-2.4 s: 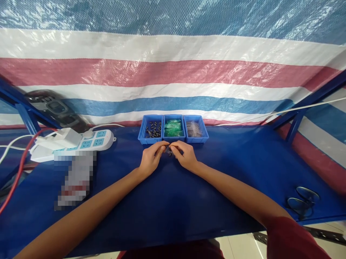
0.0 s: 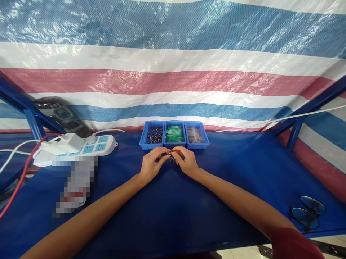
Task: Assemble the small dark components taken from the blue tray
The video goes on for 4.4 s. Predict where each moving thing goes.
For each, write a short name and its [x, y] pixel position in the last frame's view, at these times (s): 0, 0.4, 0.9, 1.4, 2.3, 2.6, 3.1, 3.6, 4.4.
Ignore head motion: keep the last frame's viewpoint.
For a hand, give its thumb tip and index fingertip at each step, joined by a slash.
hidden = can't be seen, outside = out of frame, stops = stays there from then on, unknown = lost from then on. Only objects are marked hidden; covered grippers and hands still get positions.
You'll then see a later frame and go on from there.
left hand: [169, 156]/[170, 152] [167, 154]/[168, 150] [162, 152]/[165, 149] [165, 154]/[167, 151] [169, 156]/[170, 152] [169, 156]/[169, 153] [166, 154]/[165, 163] [167, 153]/[168, 149] [168, 155]/[168, 156]

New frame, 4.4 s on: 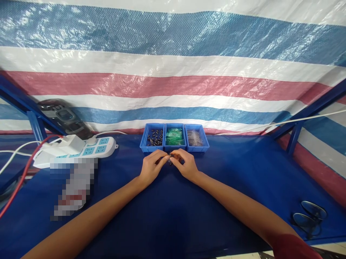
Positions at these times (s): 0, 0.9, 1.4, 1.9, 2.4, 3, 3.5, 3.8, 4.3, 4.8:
left hand: [168, 157]/[168, 158] [163, 148]/[162, 146] [152, 130]/[153, 130] [149, 136]/[151, 137] stops

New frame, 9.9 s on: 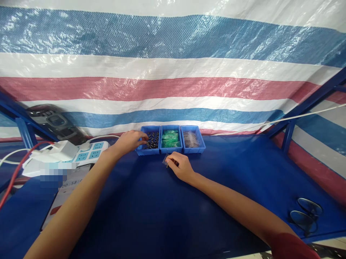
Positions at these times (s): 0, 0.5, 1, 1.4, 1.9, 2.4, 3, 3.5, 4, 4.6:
left hand: [146, 142]/[148, 140] [146, 141]/[148, 141] [146, 141]/[148, 140] [146, 141]/[148, 141] [146, 141]/[147, 141] [145, 142]/[147, 141] [144, 142]/[147, 141] [147, 133]/[149, 132] [162, 145]/[163, 144] [167, 163]/[169, 158]
right hand: [168, 159]/[167, 164] [167, 159]/[166, 165] [167, 159]/[166, 165] [167, 159]/[166, 165] [167, 159]/[166, 165] [167, 160]/[166, 165] [167, 160]/[167, 165] [172, 155]/[169, 160] stops

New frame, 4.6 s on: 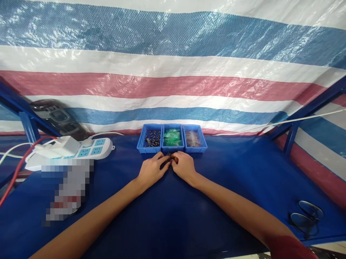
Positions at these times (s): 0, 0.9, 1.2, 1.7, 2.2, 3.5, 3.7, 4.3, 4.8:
left hand: [168, 162]/[170, 157] [166, 161]/[168, 159] [166, 158]/[167, 156] [165, 157]/[167, 156] [167, 156]/[170, 154] [164, 159]/[167, 159] [161, 156]/[164, 150] [165, 159]/[166, 158] [166, 157]/[167, 155]

